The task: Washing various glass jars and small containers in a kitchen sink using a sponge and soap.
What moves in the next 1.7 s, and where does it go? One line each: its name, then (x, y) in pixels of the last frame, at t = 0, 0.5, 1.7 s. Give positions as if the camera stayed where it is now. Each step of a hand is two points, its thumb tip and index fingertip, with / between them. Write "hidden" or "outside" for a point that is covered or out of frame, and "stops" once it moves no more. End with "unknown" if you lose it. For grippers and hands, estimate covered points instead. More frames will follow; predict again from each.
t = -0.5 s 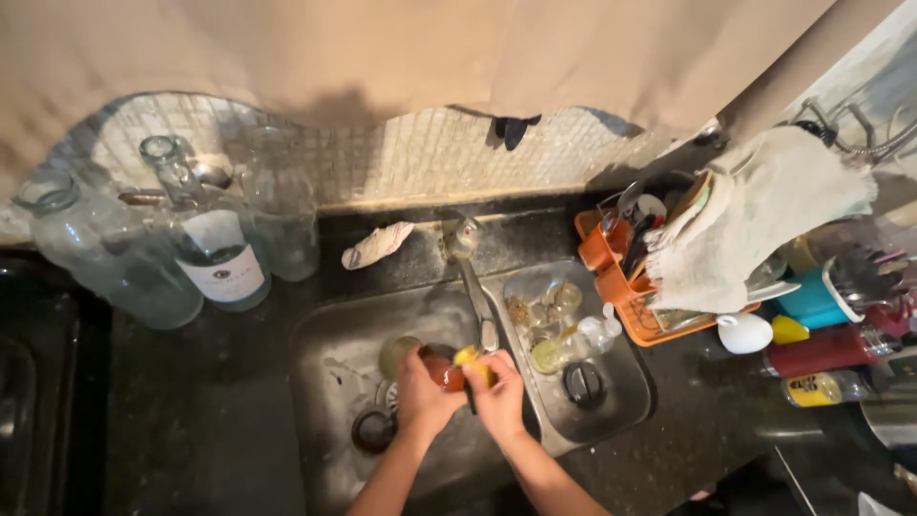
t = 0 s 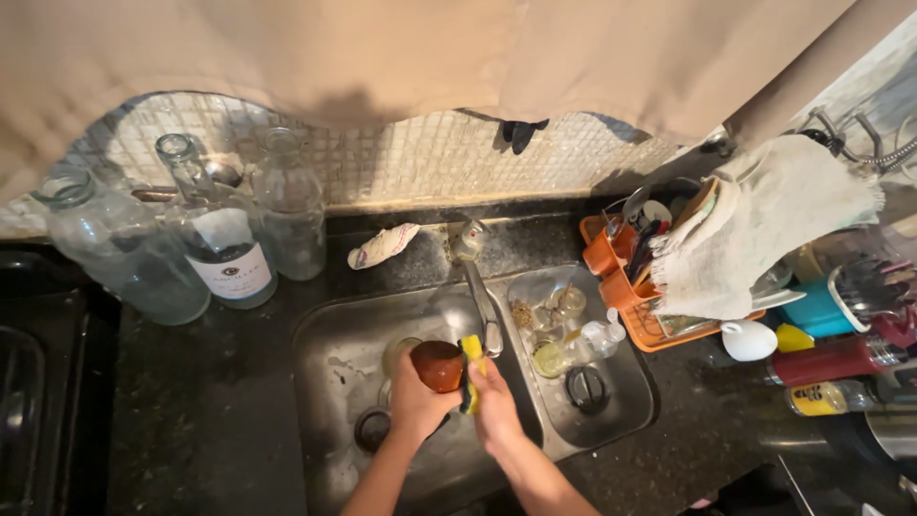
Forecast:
amber glass jar: (438, 365) (439, 368) (464, 373)
left hand: (461, 395)/(417, 347) (463, 401)/(425, 344) (472, 379)/(449, 349)

